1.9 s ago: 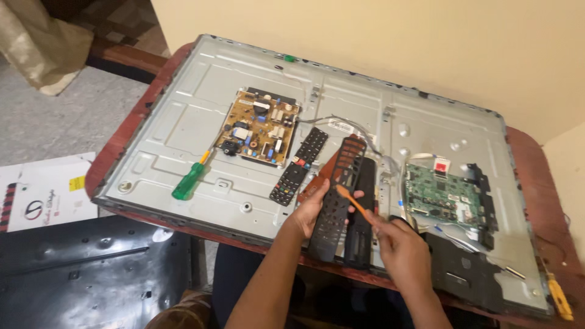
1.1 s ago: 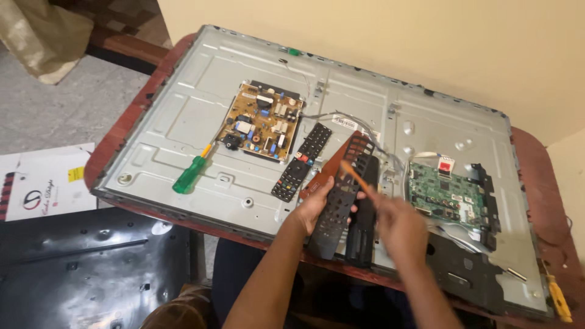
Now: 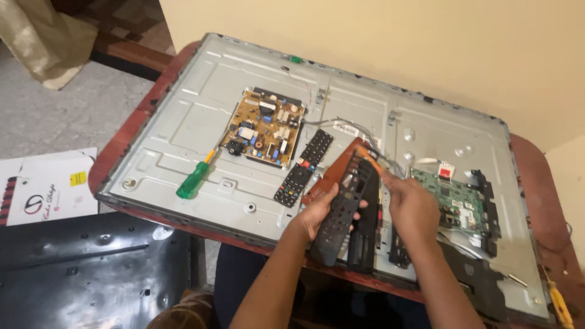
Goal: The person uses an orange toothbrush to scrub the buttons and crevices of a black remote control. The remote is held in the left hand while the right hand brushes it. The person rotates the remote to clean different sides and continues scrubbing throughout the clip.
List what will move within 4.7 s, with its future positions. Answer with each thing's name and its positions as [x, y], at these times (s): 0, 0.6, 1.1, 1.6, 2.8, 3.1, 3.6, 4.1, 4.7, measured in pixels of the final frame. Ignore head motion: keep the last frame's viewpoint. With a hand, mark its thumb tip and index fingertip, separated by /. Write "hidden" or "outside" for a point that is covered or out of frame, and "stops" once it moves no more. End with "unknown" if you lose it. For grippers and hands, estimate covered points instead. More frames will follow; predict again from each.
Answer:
orange toothbrush: [378, 169] [380, 169] [382, 171] [401, 179] [410, 212] [410, 214] [413, 211] [365, 226] [373, 216]
black remote front shell with button holes: [344, 205] [344, 204] [344, 202] [350, 204] [356, 157] stops
black rubber remote keypad: [304, 166] [304, 166] [304, 166] [304, 166] [316, 155] [314, 157] [348, 182] [351, 213] [346, 213]
left hand: [336, 183]/[363, 200] [336, 182]/[363, 196] [334, 179]/[361, 190] [338, 183]/[362, 191] [310, 178]/[305, 154] [310, 176]/[306, 153] [350, 170]/[357, 164] [354, 183]/[361, 176] [349, 192]/[357, 177]
right hand: [393, 184]/[384, 174] [394, 189]/[385, 176] [398, 195]/[390, 178] [413, 199]/[409, 182] [413, 238]/[419, 214] [412, 239]/[416, 216] [398, 226]/[400, 212] [355, 243]/[351, 248] [386, 239]/[382, 218]

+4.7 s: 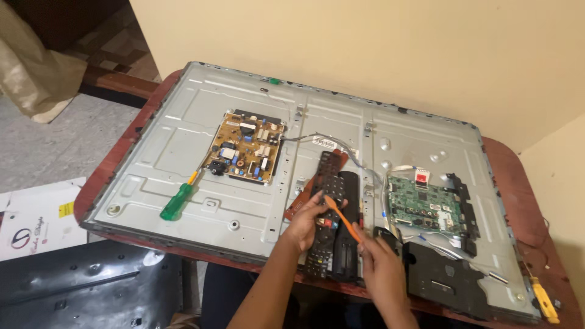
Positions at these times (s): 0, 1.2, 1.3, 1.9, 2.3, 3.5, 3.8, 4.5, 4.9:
orange toothbrush: [348, 226] [359, 218] [358, 222] [348, 227] [349, 222] [344, 219] [336, 206] [333, 213] [332, 206]
left hand: [326, 205]/[334, 189] [328, 211]/[335, 193] [326, 220]/[333, 193] [325, 222]/[334, 192] [329, 216]/[329, 186] [330, 220]/[328, 186] [330, 221]/[336, 192] [318, 197]/[333, 190] [320, 199]/[333, 191]
right hand: [362, 247]/[357, 227] [380, 236]/[367, 215] [380, 244]/[366, 220] [372, 254]/[355, 227] [369, 244]/[358, 224] [362, 241]/[353, 219] [349, 239]/[345, 213] [341, 249]/[340, 222] [340, 236]/[337, 211]

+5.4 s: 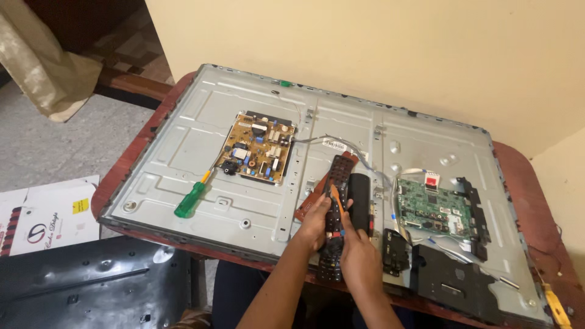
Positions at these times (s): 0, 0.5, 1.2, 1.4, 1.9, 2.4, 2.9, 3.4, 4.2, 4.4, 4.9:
orange toothbrush: [341, 208] [339, 205] [341, 221] [343, 224] [340, 221] [370, 209] [362, 207] [358, 204] [374, 209] [367, 209] [355, 208]
left hand: [327, 198]/[338, 189] [327, 199]/[336, 190] [328, 200]/[340, 192] [329, 201]/[342, 196] [327, 198]/[340, 193] [334, 202]/[347, 201] [336, 202]/[349, 203] [334, 201]/[347, 203] [335, 200]/[343, 196] [337, 202]/[346, 204] [339, 201]/[346, 206]
right hand: [350, 239]/[347, 212] [350, 238]/[346, 207] [352, 258]/[347, 229] [356, 262]/[350, 230] [350, 255]/[346, 227] [397, 225]/[381, 216] [388, 221]/[369, 207] [386, 219]/[365, 204] [391, 224]/[382, 205] [385, 225]/[374, 206] [373, 226]/[359, 206]

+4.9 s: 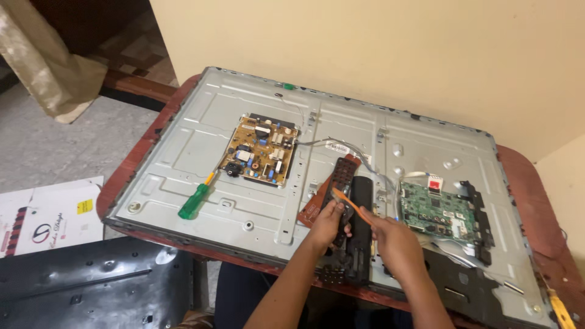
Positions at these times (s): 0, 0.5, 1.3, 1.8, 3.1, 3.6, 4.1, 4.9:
orange toothbrush: [358, 210] [370, 213] [372, 219] [369, 217] [372, 222] [362, 221] [364, 226] [364, 221]
left hand: [342, 203]/[350, 208] [343, 205]/[350, 205] [342, 204]/[350, 206] [344, 206]/[351, 209] [341, 202]/[349, 203] [339, 202]/[347, 202] [334, 200]/[345, 195] [341, 204]/[356, 206]
right hand: [377, 229]/[362, 208] [388, 231]/[376, 213] [395, 241]/[382, 223] [390, 241]/[375, 219] [393, 248]/[378, 226] [379, 247]/[369, 228] [381, 252]/[371, 230] [380, 245]/[368, 224]

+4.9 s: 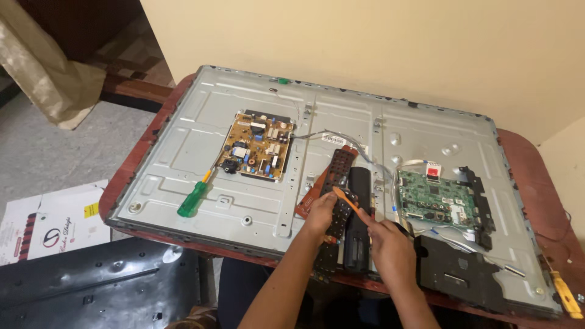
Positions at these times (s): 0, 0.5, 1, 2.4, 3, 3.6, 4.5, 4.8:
orange toothbrush: [356, 209] [359, 213] [354, 212] [356, 214] [343, 214] [357, 219] [346, 216] [341, 203]
left hand: [334, 194]/[350, 196] [330, 194]/[345, 198] [340, 201]/[347, 197] [322, 187]/[344, 189] [313, 187]/[337, 184] [307, 183]/[338, 181] [308, 183]/[337, 181] [325, 193]/[335, 185]
right hand: [373, 232]/[360, 212] [377, 232]/[365, 213] [372, 233]/[360, 212] [373, 230]/[361, 213] [362, 236]/[350, 215] [377, 242]/[365, 226] [365, 242]/[351, 219] [354, 234]/[346, 205]

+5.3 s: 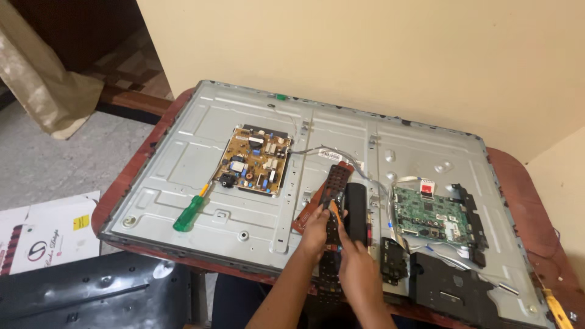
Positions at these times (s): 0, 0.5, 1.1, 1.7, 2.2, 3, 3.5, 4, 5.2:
orange toothbrush: [339, 220] [342, 215] [353, 245] hidden hidden [360, 227] [340, 227] [339, 228] [345, 219]
right hand: [346, 253]/[342, 226] [349, 246]/[346, 221] [351, 241]/[349, 220] [505, 303]/[496, 276] [524, 308]/[522, 278] [365, 251]/[365, 224] [350, 261]/[347, 233] [349, 262]/[345, 235] [352, 246]/[351, 221]

